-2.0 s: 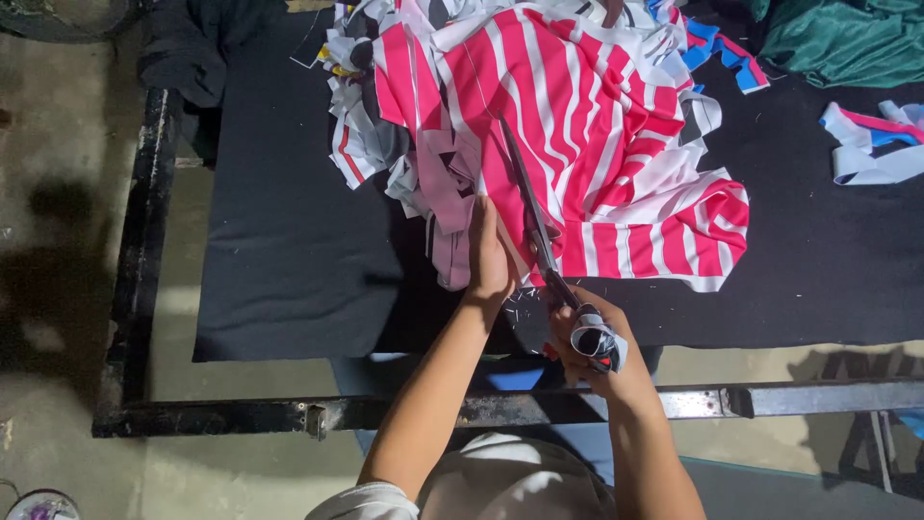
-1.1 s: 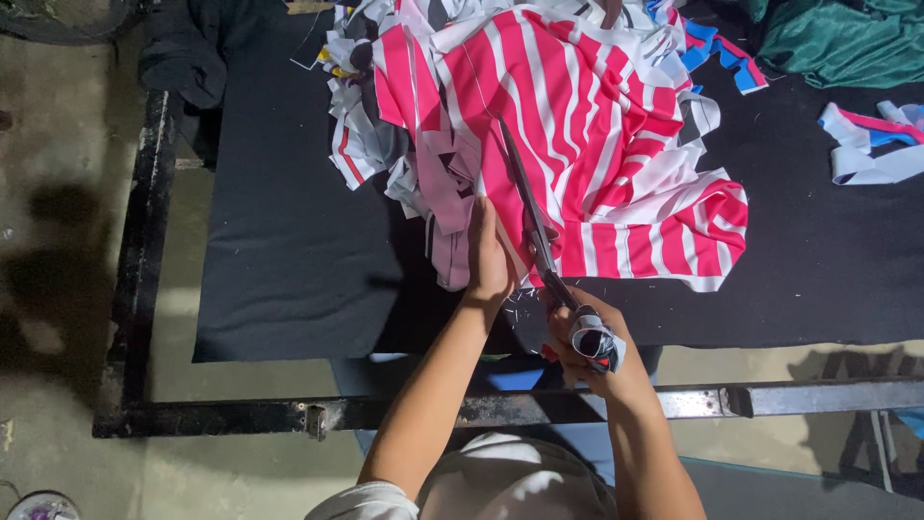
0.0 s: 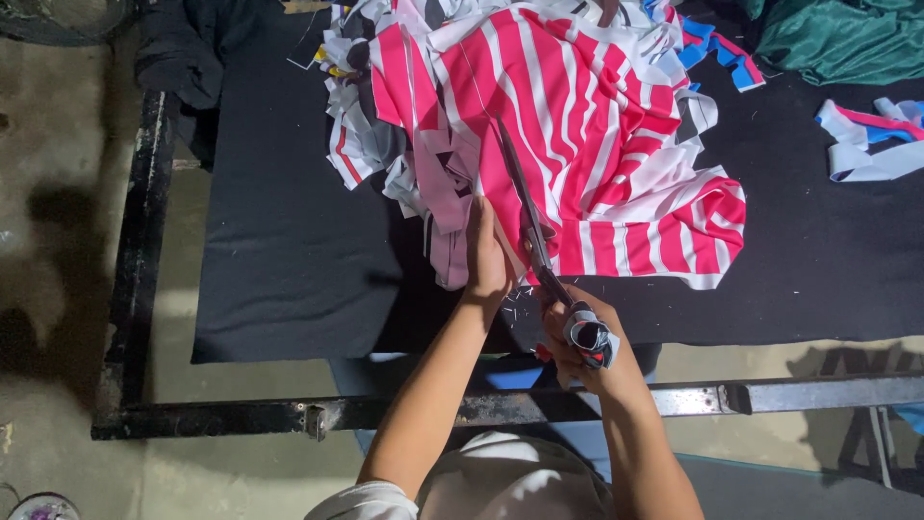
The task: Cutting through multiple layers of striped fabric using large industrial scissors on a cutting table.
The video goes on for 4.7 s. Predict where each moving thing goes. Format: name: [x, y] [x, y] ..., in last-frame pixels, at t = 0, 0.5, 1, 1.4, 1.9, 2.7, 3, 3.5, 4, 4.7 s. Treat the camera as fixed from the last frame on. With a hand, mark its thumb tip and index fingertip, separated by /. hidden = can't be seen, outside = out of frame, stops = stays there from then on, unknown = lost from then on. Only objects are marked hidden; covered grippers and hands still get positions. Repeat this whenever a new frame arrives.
large tailoring scissors: [543, 257] [548, 261] [682, 291] [740, 209] [746, 217] stops
pink and white striped fabric: [575, 152] [577, 151] [576, 152] [568, 150] [571, 152] [575, 153] [574, 153] [567, 162] [578, 226] [657, 235]
left hand: [489, 185]/[505, 180] [497, 185]/[508, 172] [489, 190]/[499, 191] [542, 228]/[500, 248] [497, 189]/[491, 183] [499, 184]/[488, 175] [500, 177]/[486, 167] [486, 175]/[471, 171] [501, 181]/[480, 165] [567, 251]/[576, 254]
right hand: [564, 315]/[551, 314] [599, 338]/[569, 313] [687, 382]/[692, 315] [729, 252]/[738, 255] [662, 240]/[670, 192] [569, 211]/[562, 205] [568, 214]/[559, 208] [555, 253]/[548, 259] [557, 299]/[527, 292] [671, 218]/[677, 190]

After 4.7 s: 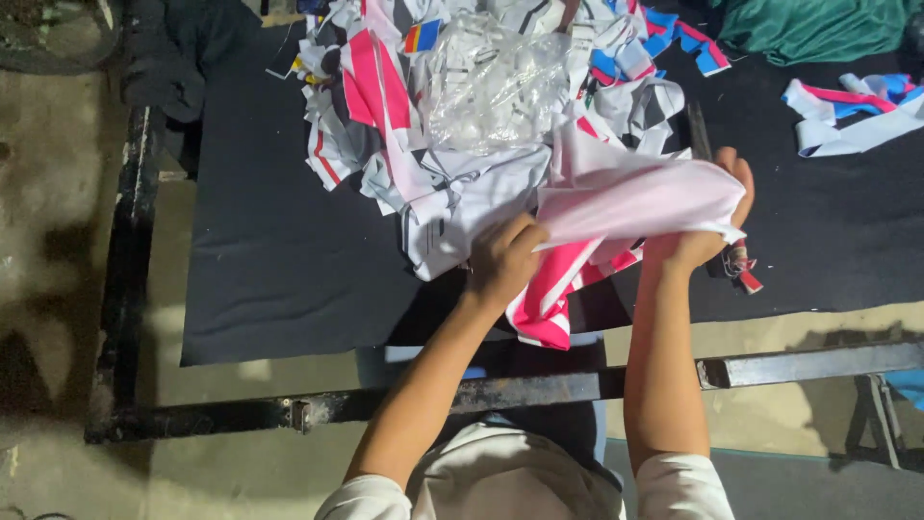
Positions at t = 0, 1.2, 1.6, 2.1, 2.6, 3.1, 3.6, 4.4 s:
large tailoring scissors: [718, 209] [718, 209] [718, 209] [718, 209] [718, 209] [714, 199] [704, 204] [607, 192]
pink and white striped fabric: [621, 217] [543, 155] [535, 167] [544, 168] [544, 171] [542, 172] [540, 173] [533, 172]
left hand: [538, 238]/[546, 241] [495, 193]/[496, 195] [483, 191]/[473, 197] [494, 184]/[490, 185] [479, 184]/[478, 194] [479, 188]/[473, 185] stops
right hand: [632, 199]/[636, 171] outside [571, 91]/[591, 57] [524, 226]/[528, 211] [660, 201]/[678, 185] [693, 240]/[714, 230] [704, 225]/[694, 244] [592, 254]/[587, 241]

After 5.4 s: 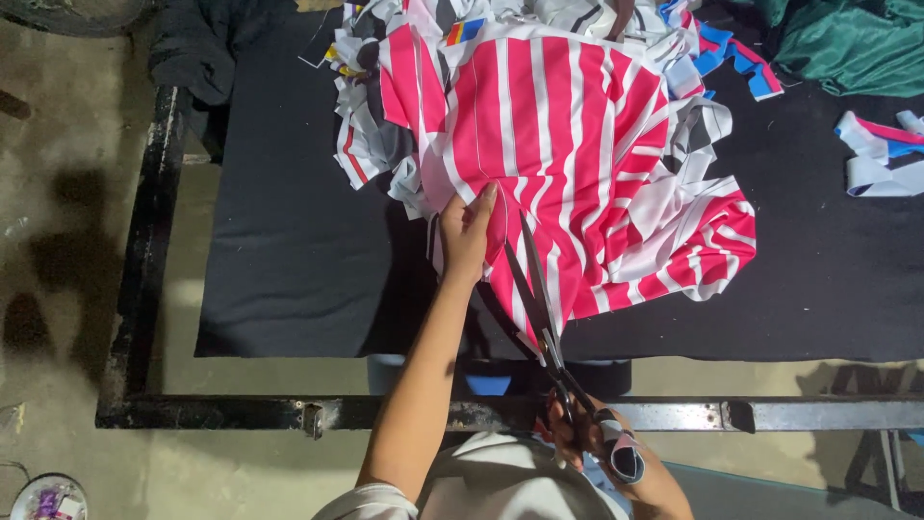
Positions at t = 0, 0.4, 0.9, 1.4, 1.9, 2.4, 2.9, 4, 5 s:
large tailoring scissors: [577, 304] [546, 338] [535, 311] [531, 300] [530, 299] stops

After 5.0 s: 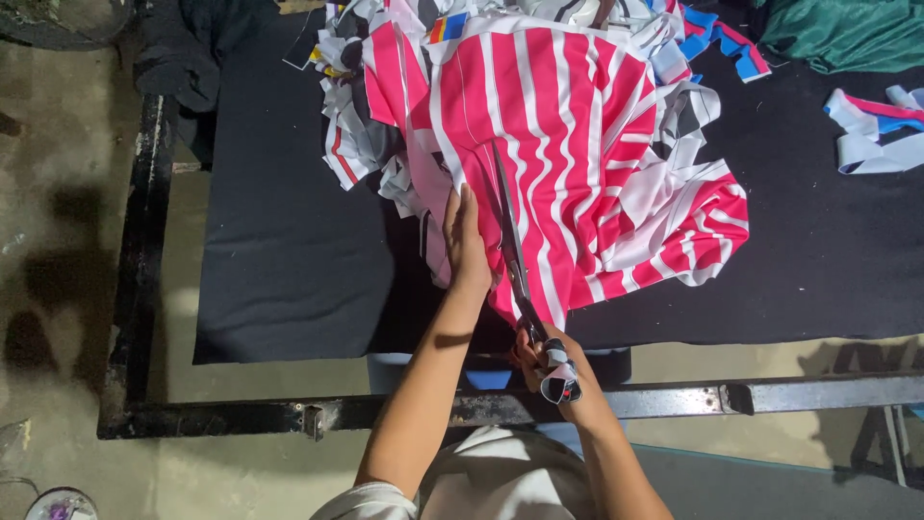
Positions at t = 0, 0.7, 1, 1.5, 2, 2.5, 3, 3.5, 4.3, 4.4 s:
large tailoring scissors: [520, 283] [514, 280] [516, 281] [513, 282] [514, 282] [512, 282] [509, 283] [511, 283] [625, 348] [682, 327]
left hand: [466, 191]/[465, 177] [467, 193]/[468, 178] [466, 194]/[467, 177] [463, 191]/[468, 178] [461, 192]/[467, 182] [461, 190]/[463, 181] [460, 189]/[458, 185] [460, 190]/[457, 185] [477, 191]/[482, 182] [486, 190]/[484, 180]
right hand: [526, 344]/[524, 356] [526, 345]/[536, 358] [531, 340]/[529, 359] [528, 339]/[528, 359] [526, 339]/[531, 360] [524, 341]/[534, 360] [524, 340]/[532, 361] [521, 338]/[532, 361] [668, 438]/[635, 396] [688, 407]/[670, 380]

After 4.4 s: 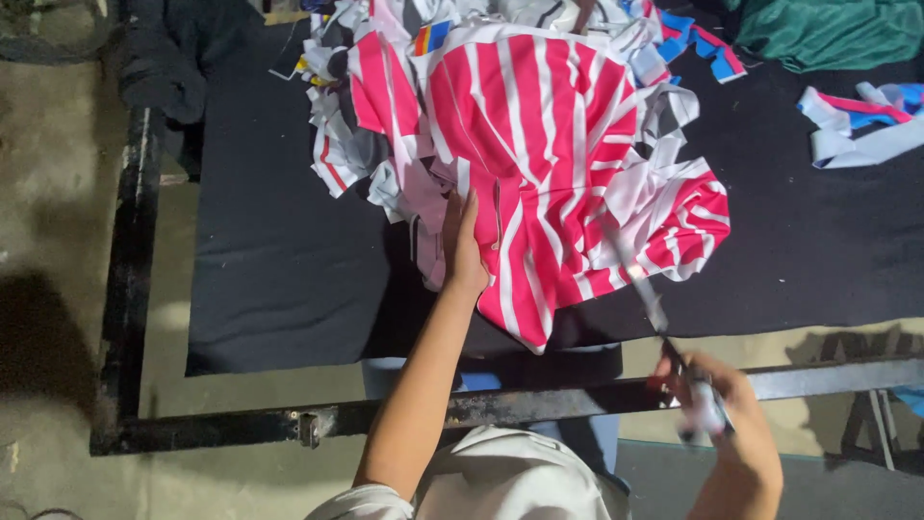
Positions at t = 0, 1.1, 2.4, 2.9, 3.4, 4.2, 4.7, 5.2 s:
large tailoring scissors: [660, 321] [715, 215] stops
pink and white striped fabric: [556, 176] [552, 182] [628, 187] [671, 197] [634, 183] [551, 147] [547, 149] [545, 175]
left hand: [473, 196]/[471, 187] [503, 210]/[476, 182] [529, 247]/[558, 238] [560, 257]/[578, 244] [542, 235]/[548, 216] [532, 265]/[514, 271] [478, 199]/[451, 191] [458, 183]/[446, 176]
right hand: [677, 401]/[660, 375] [678, 230]/[693, 206] [759, 173]/[716, 149] [815, 201]/[800, 176] outside [504, 240]/[497, 216] [571, 193]/[587, 150] [620, 165]/[639, 141]

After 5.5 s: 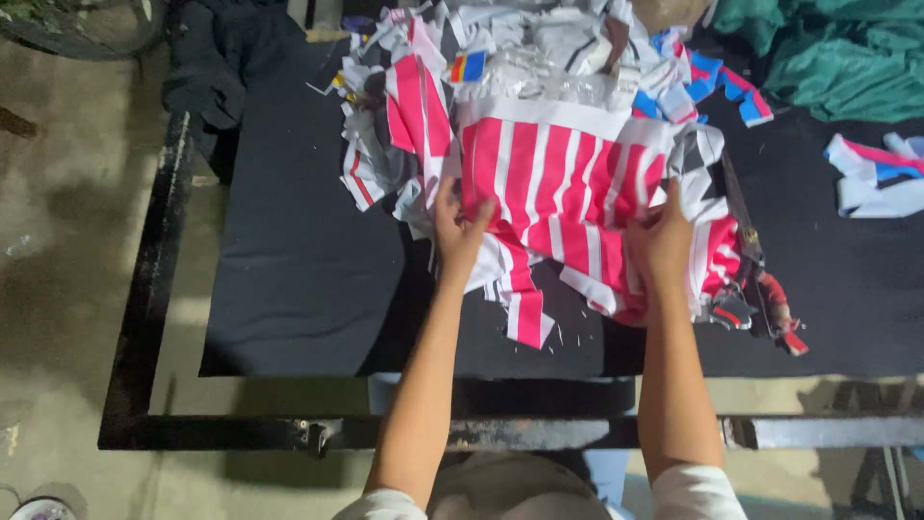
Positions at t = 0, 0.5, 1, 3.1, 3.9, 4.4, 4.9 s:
large tailoring scissors: [752, 253] [752, 253] [752, 253] [752, 253] [752, 253] [752, 253] [779, 295]
pink and white striped fabric: [570, 205] [584, 237] [610, 268] [611, 150] [601, 186] [594, 192] [591, 193]
left hand: [496, 204]/[456, 179] [440, 198]/[440, 190] [470, 221]/[448, 195] [445, 70]/[390, 29] [461, 199]/[453, 194] stops
right hand: [633, 221]/[665, 186] [689, 216]/[706, 209] [711, 265]/[717, 224] [764, 38]/outside [594, 243]/[599, 228] [736, 253]/[756, 245] [770, 311]/[781, 293]

